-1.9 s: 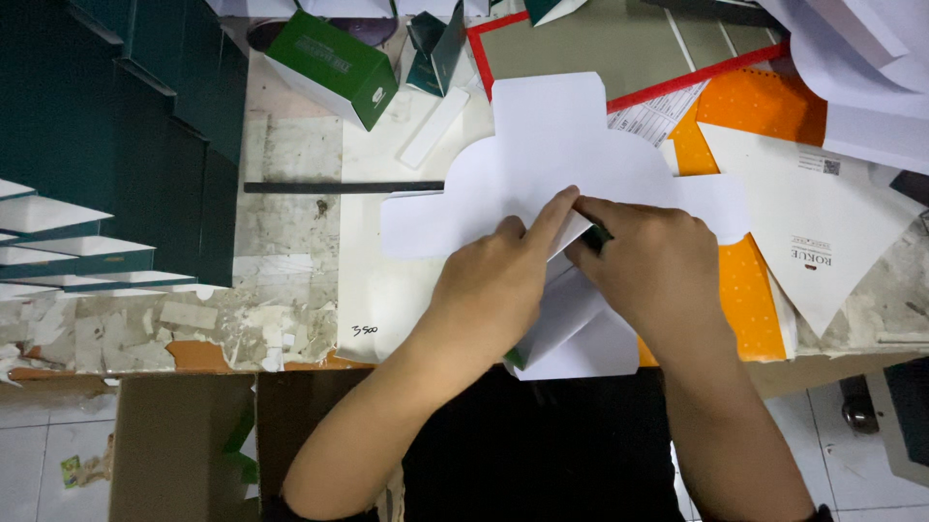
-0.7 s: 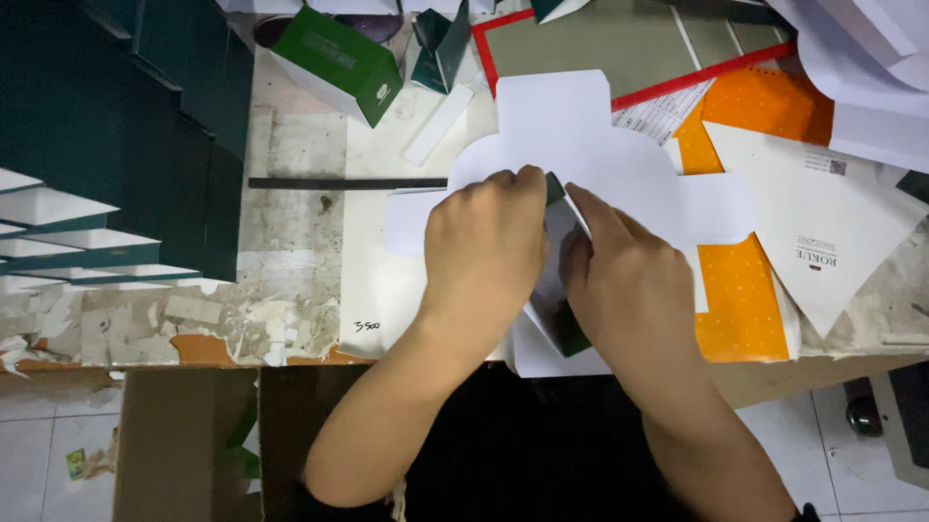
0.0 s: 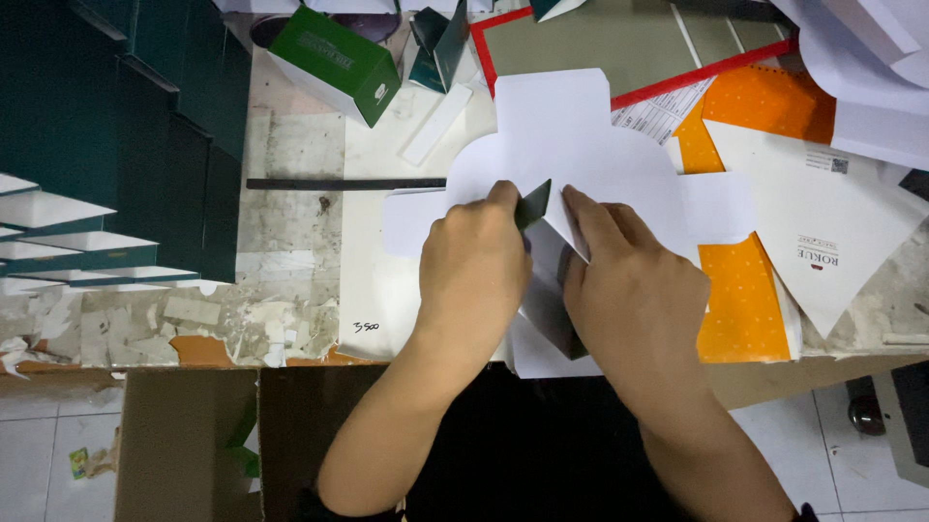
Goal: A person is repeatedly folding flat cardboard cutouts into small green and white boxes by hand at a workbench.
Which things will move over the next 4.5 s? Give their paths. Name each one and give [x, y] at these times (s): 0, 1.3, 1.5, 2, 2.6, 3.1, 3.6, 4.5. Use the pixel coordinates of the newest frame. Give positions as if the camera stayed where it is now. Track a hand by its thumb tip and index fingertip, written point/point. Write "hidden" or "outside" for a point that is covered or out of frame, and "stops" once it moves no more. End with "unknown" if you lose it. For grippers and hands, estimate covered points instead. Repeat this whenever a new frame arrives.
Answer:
green and white cardboard box: [552, 268] [561, 271] [563, 296] [561, 304] [559, 258] [565, 298] [549, 306] [557, 268]
left hand: [493, 259]/[503, 233] [531, 248]/[509, 138] [543, 233]/[555, 221] [538, 246]/[561, 237] [519, 232]/[514, 200] [518, 286]/[526, 265] [554, 247]/[567, 191] [495, 246]/[513, 244]
right hand: [591, 262]/[576, 198] [588, 247]/[612, 171] [587, 262]/[603, 177] [586, 260]/[614, 172] [591, 250]/[602, 192] [590, 248]/[566, 218] [606, 265]/[553, 206] [609, 246]/[599, 253]

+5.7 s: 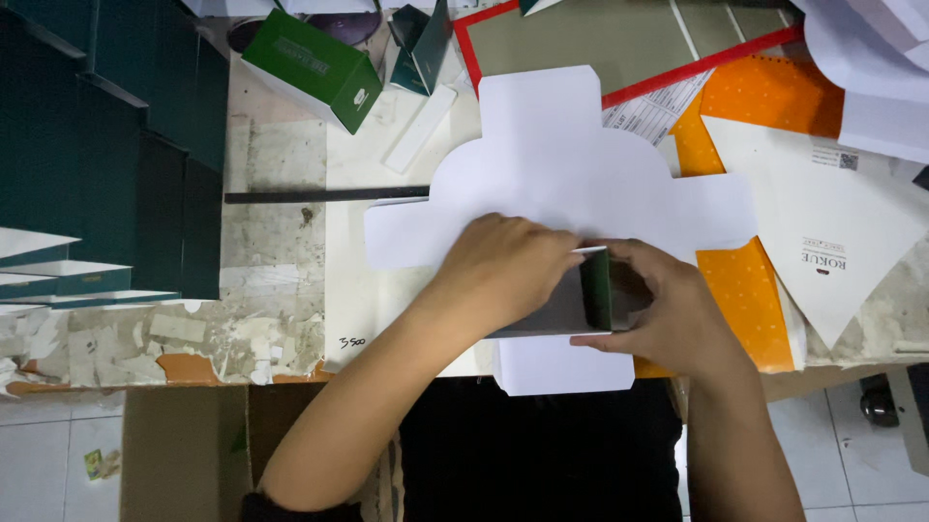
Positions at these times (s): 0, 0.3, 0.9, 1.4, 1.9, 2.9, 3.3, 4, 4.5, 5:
green and white cardboard box: [559, 294] [558, 297] [562, 347] [562, 349] [543, 318] [548, 292] [555, 309] [525, 288] [476, 265] [457, 304]
left hand: [578, 265]/[559, 269] [572, 266]/[571, 259] [560, 283]/[552, 273] [573, 262]/[586, 272] [521, 266]/[518, 255] [470, 269]/[461, 224] [481, 309]/[450, 255] [453, 299]/[438, 256] [406, 307]/[379, 215] [385, 312]/[378, 248]
right hand: [578, 351]/[591, 264] [573, 355]/[591, 266] [609, 286]/[592, 281] [635, 296]/[633, 314] [594, 333]/[622, 244] [614, 352]/[656, 228] [625, 296]/[699, 225] [578, 324]/[666, 220] unknown

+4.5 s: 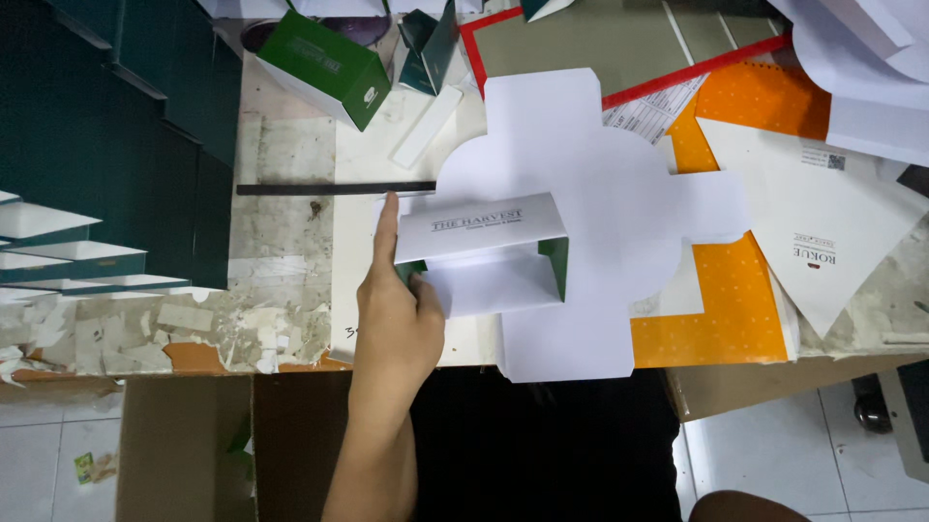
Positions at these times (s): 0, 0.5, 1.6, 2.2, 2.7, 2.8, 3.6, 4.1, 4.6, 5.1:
green and white cardboard box: [482, 254] [464, 289] hidden hidden hidden hidden hidden hidden hidden hidden
left hand: [414, 293]/[389, 204] [394, 295]/[388, 234] [525, 401]/[525, 330] [495, 339]/[531, 306] [508, 319]/[546, 283] [512, 323]/[544, 282] [529, 273]/[556, 222] [512, 232]/[524, 190] [517, 226]/[517, 182] [654, 290]/[602, 202]

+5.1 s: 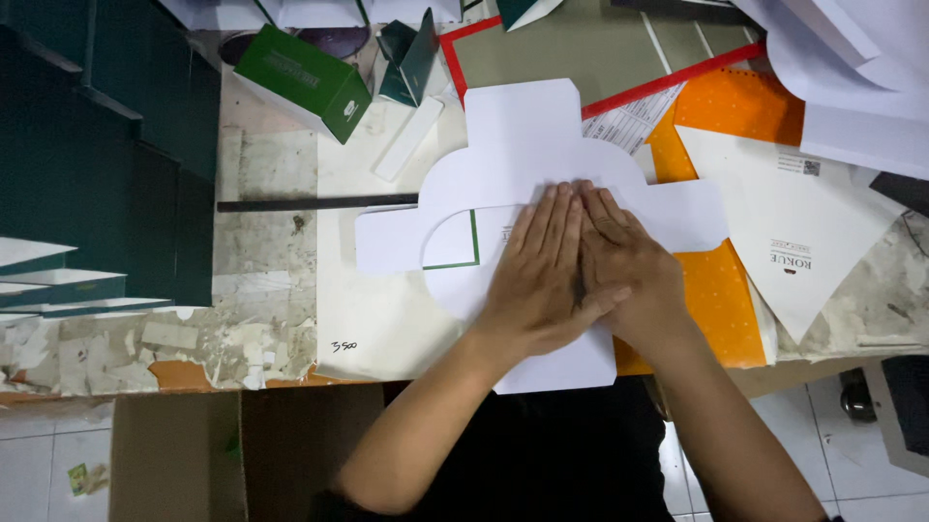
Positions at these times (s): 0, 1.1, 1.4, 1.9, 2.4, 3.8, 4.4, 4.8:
white and green cardboard cutout: [537, 225] [537, 224] [535, 222] [523, 236] [534, 222] [542, 206] stops
left hand: [635, 299]/[584, 210] [533, 294]/[494, 213] [533, 289]/[496, 215] [373, 326]/[235, 256] [515, 315]/[522, 322] [535, 319]/[552, 310] [554, 321]/[555, 306] [536, 297]/[552, 277]
right hand: [579, 259]/[580, 208] [603, 254]/[598, 215] [601, 252]/[599, 224] [641, 246]/[628, 293] [576, 361]/[544, 342] [606, 295]/[701, 229] [573, 330]/[566, 303] [579, 330]/[581, 258]

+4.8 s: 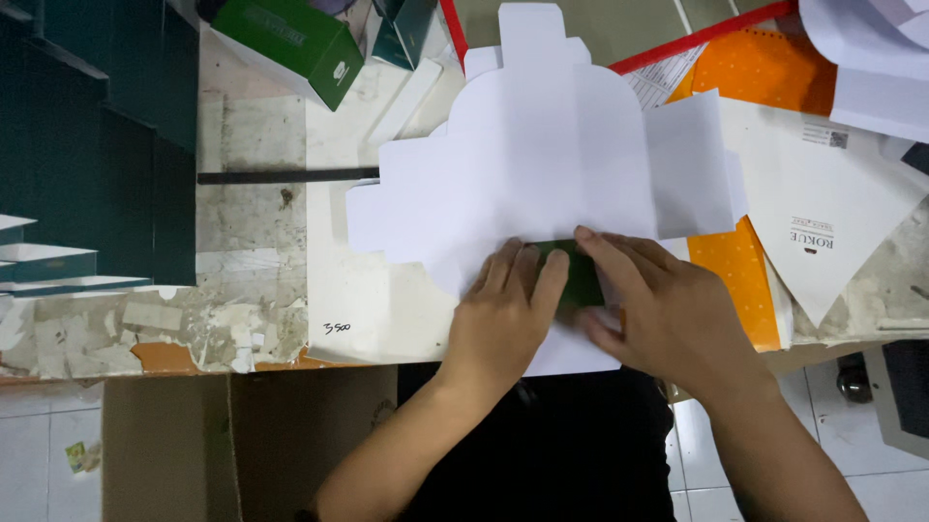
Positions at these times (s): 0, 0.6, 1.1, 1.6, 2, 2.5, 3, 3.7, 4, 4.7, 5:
white and green cardboard cutout: [544, 180] [546, 177] [546, 172] [542, 176] [541, 178] [543, 177] [548, 182] [529, 193] [532, 195] stops
left hand: [538, 279]/[557, 258] [529, 240]/[538, 190] [516, 229]/[520, 169] [642, 300]/[595, 201] [557, 290]/[510, 209] [556, 289]/[510, 209] [404, 266]/[415, 201] [490, 306]/[495, 309] [450, 322]/[503, 303] [467, 301]/[502, 262] [493, 285]/[457, 209]
right hand: [583, 315]/[588, 238] [590, 240]/[578, 173] [533, 256]/[526, 214] [587, 254]/[591, 207] [591, 243]/[589, 199] [599, 248]/[588, 208] [545, 244]/[532, 193] [617, 306]/[575, 303] [642, 307]/[591, 300] [603, 305]/[596, 305] [580, 290]/[636, 236]

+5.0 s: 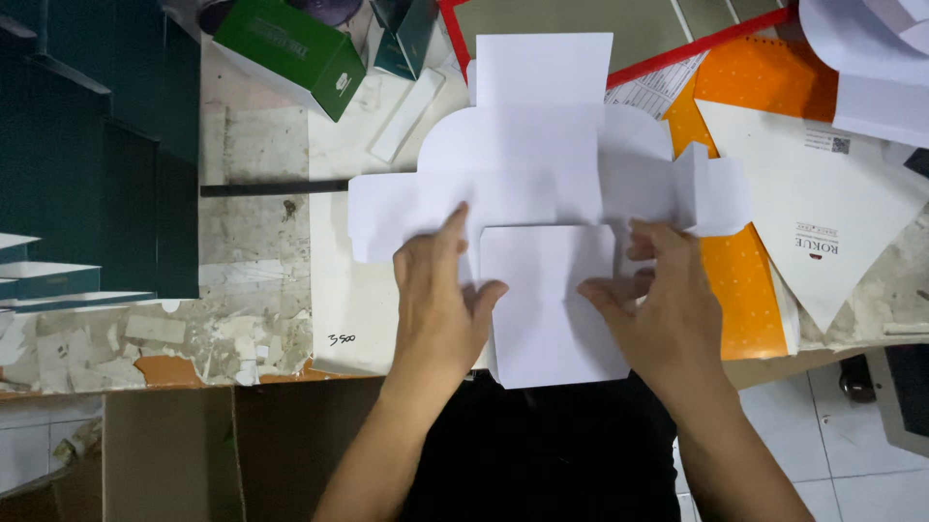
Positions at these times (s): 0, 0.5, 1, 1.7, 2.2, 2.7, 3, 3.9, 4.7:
white and green cardboard cutout: [544, 203] [544, 200] [548, 200] [546, 198] [545, 200] [545, 201] [547, 199] [572, 189] [544, 197]
left hand: [500, 293]/[464, 219] [504, 307]/[523, 261] [525, 268]/[540, 227] [508, 220]/[517, 171] [494, 215]/[506, 168] [567, 219]/[581, 180] [570, 219]/[583, 180] [380, 271]/[340, 199] [528, 322]/[533, 319]
right hand: [587, 298]/[643, 243] [569, 299]/[574, 259] [583, 274]/[587, 257] [585, 214]/[590, 155] [608, 225]/[604, 179] [579, 228]/[597, 181] [577, 228]/[597, 179] [702, 208]/[681, 232] [611, 330]/[577, 310]

